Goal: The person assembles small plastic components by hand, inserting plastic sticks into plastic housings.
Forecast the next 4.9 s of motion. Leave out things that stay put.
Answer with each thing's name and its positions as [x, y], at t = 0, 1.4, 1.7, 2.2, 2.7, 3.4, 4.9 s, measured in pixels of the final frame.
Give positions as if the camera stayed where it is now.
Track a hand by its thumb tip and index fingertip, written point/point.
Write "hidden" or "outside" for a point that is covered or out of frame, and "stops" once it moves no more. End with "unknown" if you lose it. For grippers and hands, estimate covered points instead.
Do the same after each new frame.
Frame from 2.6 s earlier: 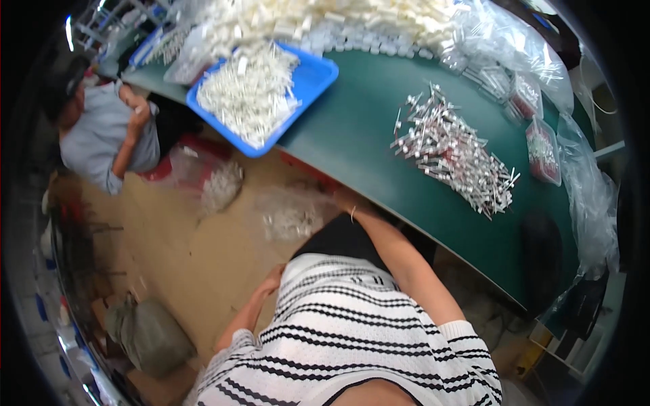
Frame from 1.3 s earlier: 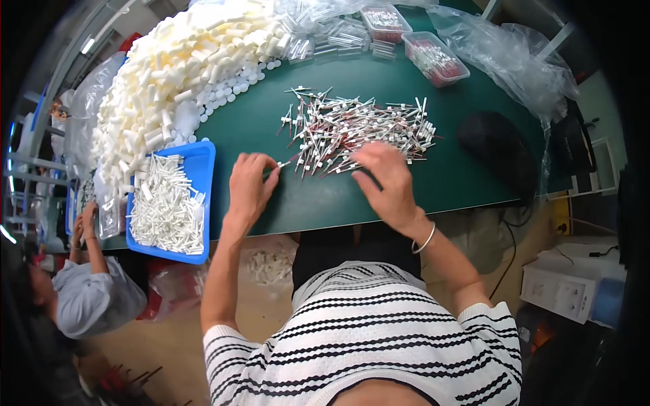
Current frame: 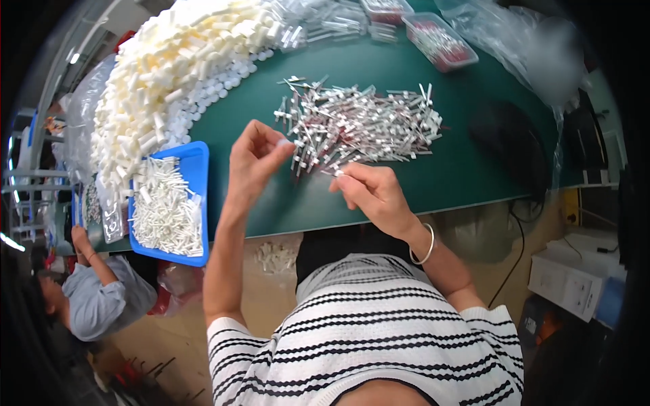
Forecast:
thin stick with white collar and red wires: [336, 174] [330, 198] [329, 204] [319, 219] [330, 214] [319, 170] [362, 178]
round translucent plastic cap: [283, 144] [321, 194] [321, 203] [308, 207] [332, 198] [331, 158] [367, 173]
thin white sleeve: hidden hidden hidden hidden hidden [301, 187] [345, 180]
left hand: [288, 143]/[277, 142] [314, 199]/[319, 184] [315, 208]/[315, 192] [286, 210]/[289, 197] [191, 171]/[191, 169] [305, 197]/[303, 185] [268, 43]/[258, 43]
right hand: [344, 180]/[339, 190] [332, 204]/[337, 201] [330, 210]/[332, 206] [313, 211]/[306, 209] [338, 198]/[321, 194] [341, 165]/[321, 148] [369, 178]/[361, 169]

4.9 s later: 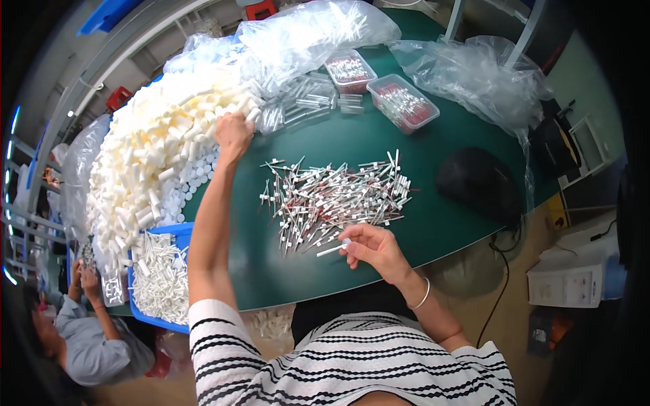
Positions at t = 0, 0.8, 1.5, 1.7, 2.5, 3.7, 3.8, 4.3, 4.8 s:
round translucent plastic cap: [346, 243] [337, 233] [340, 291] [356, 296] hidden [347, 282] [345, 290] [338, 306] [367, 281]
cream foam cylinder: hidden [319, 240] [350, 283] hidden hidden [329, 287] [331, 295] [333, 308] [364, 294]
clear plastic tube housing: hidden hidden hidden hidden hidden [305, 292] [318, 296] [332, 309] [364, 294]
left hand: [252, 121]/[242, 120] [307, 253]/[311, 241] [269, 129]/[273, 128] [266, 152]/[269, 150] [270, 131]/[266, 128] [317, 295]/[320, 285] [320, 299]/[325, 292] [331, 306]/[331, 305] [362, 286]/[365, 285]
right hand: [349, 247]/[341, 240] [344, 229]/[329, 229] [345, 243]/[344, 237] [351, 283]/[346, 273] [346, 280]/[347, 272] [342, 293]/[339, 273] [350, 298]/[347, 285] [343, 309]/[346, 304] [374, 290]/[353, 292]

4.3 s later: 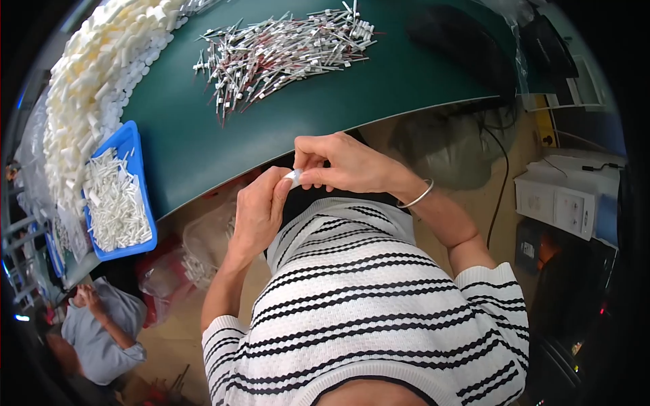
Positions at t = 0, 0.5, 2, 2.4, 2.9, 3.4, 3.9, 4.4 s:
round translucent plastic cap: [297, 177] [332, 146] [288, 160] [264, 185] hidden hidden hidden hidden
cream foam cylinder: [290, 181] [331, 163] [299, 180] [273, 205] hidden hidden hidden hidden
clear plastic tube housing: [289, 182] [331, 163] [299, 180] [273, 205] hidden hidden hidden hidden
thin stick with white collar and red wires: hidden hidden hidden hidden [214, 37] [187, 75] [208, 101] [230, 127]
left hand: [288, 178]/[289, 179] [327, 152]/[331, 154] [286, 169]/[299, 162] [262, 193]/[270, 187] [250, 232]/[244, 217] [194, 84]/[196, 75] [215, 141]/[229, 146] [131, 106]/[125, 104]
right hand: [302, 178]/[306, 172] [341, 155]/[316, 162] [315, 200]/[294, 153] [290, 218]/[257, 176] [218, 29]/[222, 28] [182, 65]/[184, 62] [235, 127]/[217, 123] [234, 132]/[241, 137]

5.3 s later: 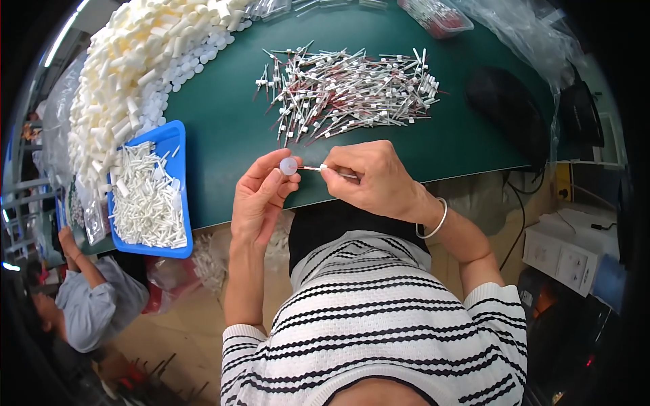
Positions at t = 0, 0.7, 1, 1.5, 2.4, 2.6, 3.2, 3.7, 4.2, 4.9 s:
left hand: [277, 170]/[284, 151] [278, 176]/[280, 154] [284, 178]/[284, 156] [285, 181]/[282, 157] [289, 188]/[284, 163] [295, 188]/[287, 164] [286, 187]/[289, 161] [280, 186]/[280, 160] [270, 182]/[272, 156] [265, 169]/[275, 152]
right hand: [330, 171]/[337, 173] [329, 174]/[341, 175] [327, 176]/[338, 177] [325, 174]/[334, 176] [324, 175]/[333, 186] [325, 174]/[330, 185] [328, 170]/[340, 181] [322, 178]/[343, 176] [323, 170]/[343, 171] [331, 174]/[342, 182]

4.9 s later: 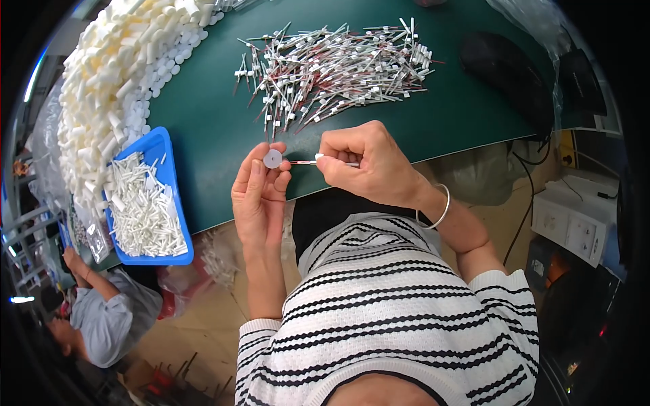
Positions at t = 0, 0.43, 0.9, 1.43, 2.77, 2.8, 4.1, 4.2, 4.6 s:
thin stick with white collar and red wires: [318, 159] [312, 164] [299, 165] hidden [281, 149] [277, 152] [287, 124] [300, 123] [313, 132]
round translucent plastic cap: [272, 158] [275, 164] [289, 168] [291, 175] [289, 137] [284, 142] [296, 117] [308, 117] [320, 126]
thin white sleeve: hidden hidden hidden hidden [275, 157] [274, 157] [264, 134] [278, 132] [290, 140]
cream foam cylinder: hidden hidden hidden hidden hidden hidden [276, 139] [286, 140] [300, 149]
left hand: [254, 166]/[262, 147] [261, 171]/[265, 146] [280, 174]/[280, 151] [291, 185]/[280, 165] [273, 166]/[270, 155] [271, 165]/[267, 155] [276, 150]/[268, 132] [280, 154]/[273, 138] [283, 155]/[295, 147]
right hand: [325, 163]/[338, 171] [321, 167]/[339, 170] [311, 168]/[317, 169] [291, 177]/[280, 176] [289, 144]/[285, 127] [286, 148]/[284, 131] [302, 121]/[287, 113] [316, 116]/[298, 114] [330, 125]/[313, 124]

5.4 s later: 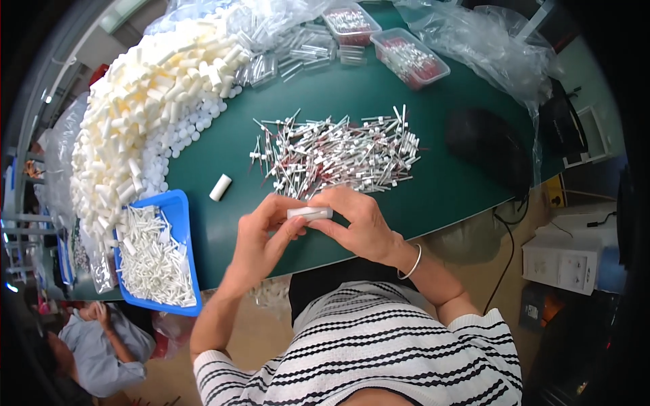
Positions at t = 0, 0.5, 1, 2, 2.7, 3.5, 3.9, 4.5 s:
round translucent plastic cap: [329, 213] [348, 211] [359, 231] [343, 283] [370, 251] [358, 255] [343, 273] [268, 298]
cream foam cylinder: [307, 214] [327, 211] [336, 232] [336, 288] [366, 267] [364, 271] [348, 290] [272, 309]
clear plastic tube housing: hidden hidden [309, 238] [335, 289] [366, 267] [364, 271] [348, 290] [272, 309]
left hand: [300, 218]/[300, 208] [266, 93]/[256, 84] [311, 247]/[318, 228] [333, 285]/[337, 285] [360, 251]/[374, 251] [351, 258]/[364, 257] [339, 275]/[351, 272] [269, 303]/[272, 299]
right hand: [318, 223]/[314, 204] [336, 221]/[328, 199] [348, 236]/[337, 222] [348, 289]/[352, 282] [377, 257]/[362, 270] [372, 254]/[356, 278] [355, 302]/[352, 274] [305, 240]/[293, 229]

